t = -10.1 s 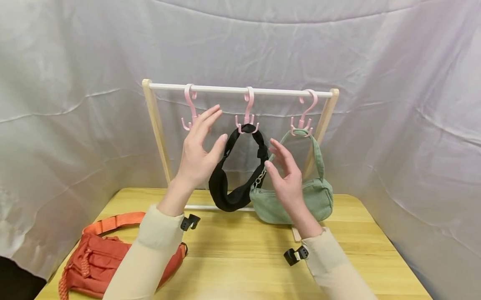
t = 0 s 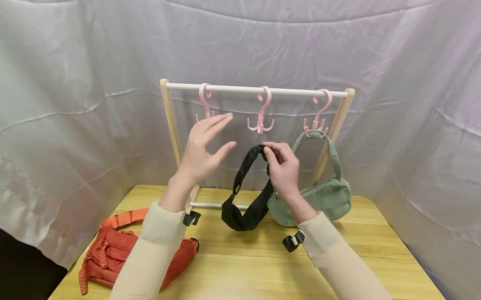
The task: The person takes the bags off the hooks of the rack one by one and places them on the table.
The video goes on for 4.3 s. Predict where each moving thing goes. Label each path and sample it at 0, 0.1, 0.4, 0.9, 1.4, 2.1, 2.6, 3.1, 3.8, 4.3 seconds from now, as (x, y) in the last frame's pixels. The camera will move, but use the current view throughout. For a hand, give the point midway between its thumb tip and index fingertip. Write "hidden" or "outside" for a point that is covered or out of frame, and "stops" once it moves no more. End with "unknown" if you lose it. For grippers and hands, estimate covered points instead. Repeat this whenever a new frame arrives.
black crescent bag: hidden (246, 215) (246, 216) (245, 217) (244, 217) (243, 218) (244, 217) (237, 220) (226, 224) (218, 228)

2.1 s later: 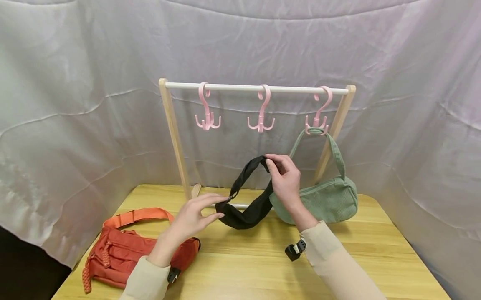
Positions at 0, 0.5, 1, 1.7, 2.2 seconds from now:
black crescent bag: (243, 217) (244, 216) (237, 218) (226, 222) (218, 227)
left hand: (227, 207) (226, 207) (218, 198) (201, 188) (192, 187)
right hand: (268, 158) (266, 160) (265, 159) (259, 165) (252, 175)

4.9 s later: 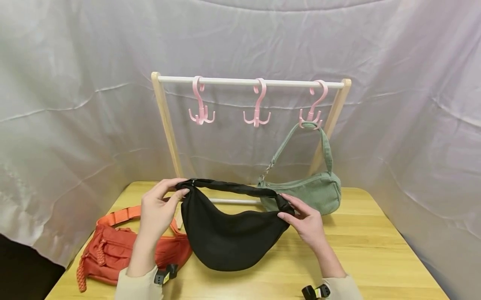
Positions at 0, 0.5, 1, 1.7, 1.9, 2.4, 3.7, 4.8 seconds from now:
black crescent bag: (232, 235) (238, 234) (241, 236) (240, 242) (239, 244) (239, 248) (236, 253) (239, 254)
left hand: (189, 186) (196, 190) (199, 195) (199, 201) (198, 204) (198, 210) (197, 217) (200, 212)
right hand: (283, 205) (286, 207) (285, 208) (280, 212) (280, 214) (276, 217) (274, 223) (276, 218)

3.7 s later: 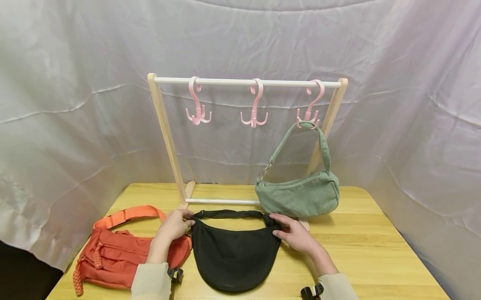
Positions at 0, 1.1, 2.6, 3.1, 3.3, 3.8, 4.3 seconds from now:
left hand: (196, 218) (199, 213) (213, 182) (228, 176) (235, 172) (250, 162) (259, 148)
right hand: (273, 223) (275, 218) (301, 188) (320, 174) (326, 165) (332, 144) (335, 121)

